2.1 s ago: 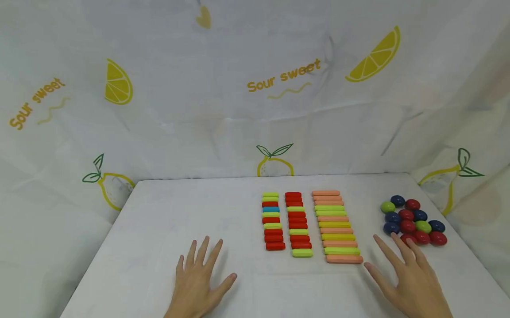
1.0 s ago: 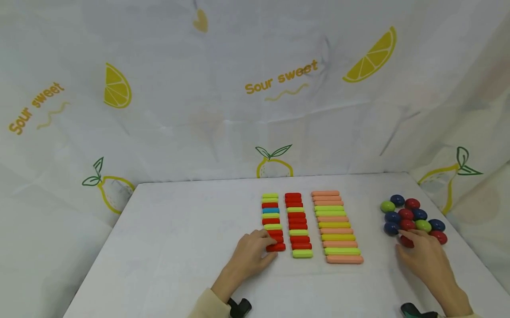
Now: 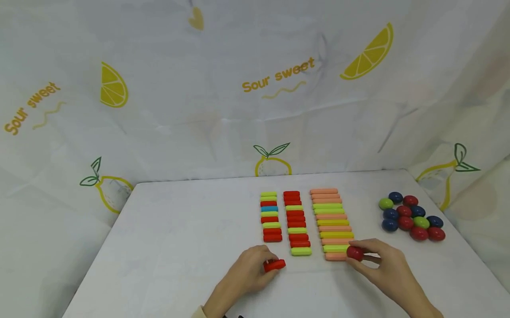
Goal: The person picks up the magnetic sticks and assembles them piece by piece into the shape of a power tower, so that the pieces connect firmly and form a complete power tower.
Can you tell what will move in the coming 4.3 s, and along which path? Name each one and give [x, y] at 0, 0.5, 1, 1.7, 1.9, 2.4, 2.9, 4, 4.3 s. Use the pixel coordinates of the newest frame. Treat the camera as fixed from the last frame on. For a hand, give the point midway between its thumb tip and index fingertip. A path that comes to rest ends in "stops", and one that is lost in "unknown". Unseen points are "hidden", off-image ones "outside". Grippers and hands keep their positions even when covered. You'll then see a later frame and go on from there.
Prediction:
short red magnetic stick: [275, 265] [280, 274] [277, 281] [273, 286] [271, 297] [274, 291] [271, 290] [270, 276] [268, 275]
red magnetic ball: [355, 253] [310, 270] [295, 277] [281, 275] [272, 272] [259, 281] [255, 288] [250, 280] [249, 279]
blue magnetic ball: [390, 225] [390, 225] [390, 225] [390, 225] [390, 225] [390, 225] [388, 228] [297, 267] [287, 271]
left hand: [285, 269] [292, 279] [292, 285] [291, 278] [284, 278] [274, 286] [275, 296] [275, 280] [273, 279]
right hand: [355, 256] [308, 274] [293, 281] [305, 266] [343, 248] [400, 232] [394, 230] [298, 267] [289, 270]

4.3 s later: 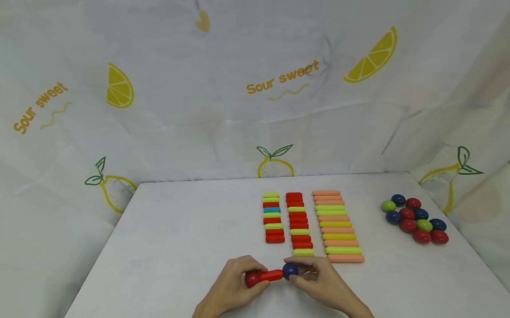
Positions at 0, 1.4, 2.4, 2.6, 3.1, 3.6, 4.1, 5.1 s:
short red magnetic stick: [271, 276] [250, 266] [250, 266] [250, 268] [252, 286] [251, 292] [252, 293] [257, 297]
red magnetic ball: [253, 279] [250, 286] [252, 287] [252, 289] [262, 302] [265, 308] [267, 308] [275, 309]
blue magnetic ball: [290, 271] [250, 246] [248, 246] [246, 248] [241, 265] [236, 276] [237, 277] [241, 285]
short red magnetic stick: [275, 239] [275, 239] [264, 253] [262, 254] [256, 265] [254, 272] [255, 273] [258, 276]
red magnetic ball: [422, 237] [422, 237] [422, 237] [422, 237] [422, 237] [422, 237] [422, 235] [299, 259]
left hand: [276, 279] [258, 252] [258, 251] [261, 254] [262, 269] [258, 285] [259, 286] [266, 290]
right hand: [292, 271] [280, 247] [268, 260] [268, 260] [266, 263] [354, 221] [430, 235] [302, 260]

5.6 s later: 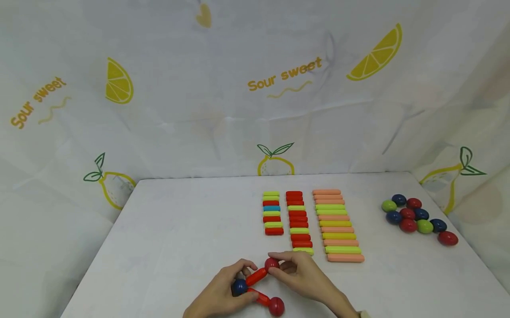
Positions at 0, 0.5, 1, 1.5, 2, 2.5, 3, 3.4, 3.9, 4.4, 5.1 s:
red magnetic ball: [276, 307] [277, 305] [275, 302] [272, 303] [272, 302] [273, 301] [274, 303] [275, 299] [279, 302] [280, 300] [280, 296]
red magnetic ball: [272, 265] [268, 263] [266, 261] [262, 261] [262, 261] [262, 264] [260, 267] [259, 266] [259, 263] stops
short red magnetic stick: [274, 231] [274, 231] [274, 231] [274, 231] [274, 231] [274, 231] [275, 238] [269, 257] [268, 279] stops
short lime magnetic stick: [273, 224] [273, 224] [273, 224] [273, 224] [273, 224] [273, 224] [273, 224] [273, 224] [273, 224] [271, 225] [266, 235]
left hand: [266, 284] [268, 278] [266, 272] [262, 273] [262, 272] [263, 277] [269, 284] [268, 284] [270, 281] [271, 280] [270, 276]
right hand: [273, 266] [268, 262] [337, 232] [447, 228] [400, 218] [283, 226] [278, 242] [272, 263] [270, 284] [275, 239] [268, 239]

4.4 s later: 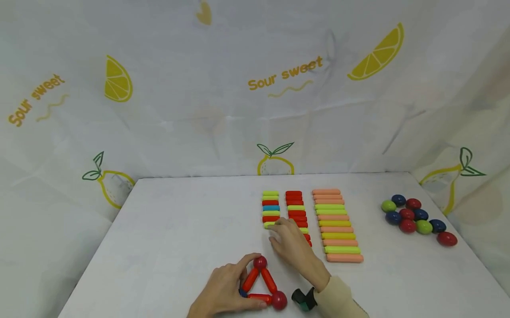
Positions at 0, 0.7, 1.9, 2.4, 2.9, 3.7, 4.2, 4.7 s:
short red magnetic stick: [260, 298] [260, 294] [260, 295] [259, 292] [258, 293] [265, 300] [270, 277] [270, 264]
red magnetic ball: [279, 300] [279, 296] [279, 296] [278, 292] [277, 290] [281, 289] [273, 259] [265, 249]
blue magnetic ball: [243, 293] [242, 289] [243, 290] [242, 288] [242, 299] [249, 312] [267, 299] [277, 284]
short red magnetic stick: [251, 279] [251, 276] [251, 275] [250, 274] [248, 274] [248, 291] [253, 283] [260, 280]
red magnetic ball: [261, 262] [260, 260] [260, 261] [259, 259] [255, 259] [247, 270] [240, 271] [241, 275]
short red magnetic stick: [269, 280] [269, 277] [268, 277] [267, 275] [265, 273] [263, 278] [256, 264] [253, 262]
short lime magnetic stick: [271, 225] [266, 235] [258, 254] [256, 253] [252, 253] [245, 264] [239, 266] [242, 271]
short red magnetic stick: [271, 219] [271, 219] [270, 219] [267, 232] [274, 286] [279, 282] [272, 252] [264, 241]
left hand: [270, 280] [270, 275] [267, 276] [266, 274] [263, 267] [255, 270] [250, 272] [254, 275]
right hand: [274, 238] [267, 239] [276, 224] [267, 236] [278, 290] [284, 266] [274, 219] [274, 221]

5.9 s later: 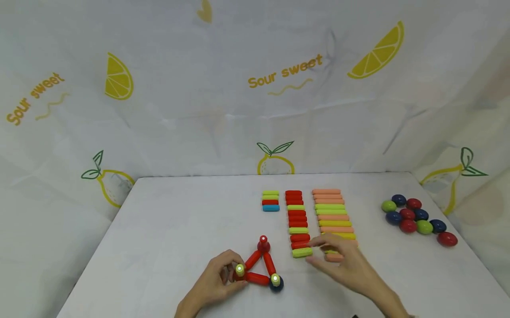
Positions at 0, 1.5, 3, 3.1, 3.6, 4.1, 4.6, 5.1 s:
red magnetic ball: [447, 239] [377, 217] [265, 234] stops
red magnetic ball: [408, 226] hidden hidden hidden [405, 227] [399, 234] [341, 236] [286, 270]
left hand: [252, 278] [261, 277] stops
right hand: [313, 254] [382, 218] [382, 208] [400, 212] [413, 230] [401, 233] [338, 241] [283, 277]

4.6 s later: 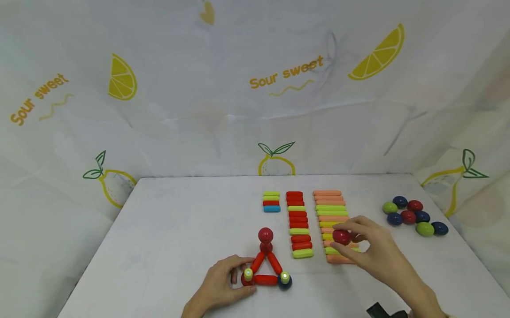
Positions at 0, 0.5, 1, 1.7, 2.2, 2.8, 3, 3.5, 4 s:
red magnetic ball: [342, 237] [287, 270] stops
blue magnetic ball: [394, 219] [394, 219] [394, 219] [395, 218] [394, 226] [377, 222] [345, 219] [251, 262] [245, 268]
right hand: [339, 241] [283, 278] [286, 275] [398, 215] [399, 225] [376, 223] [344, 221] [249, 268] [243, 275]

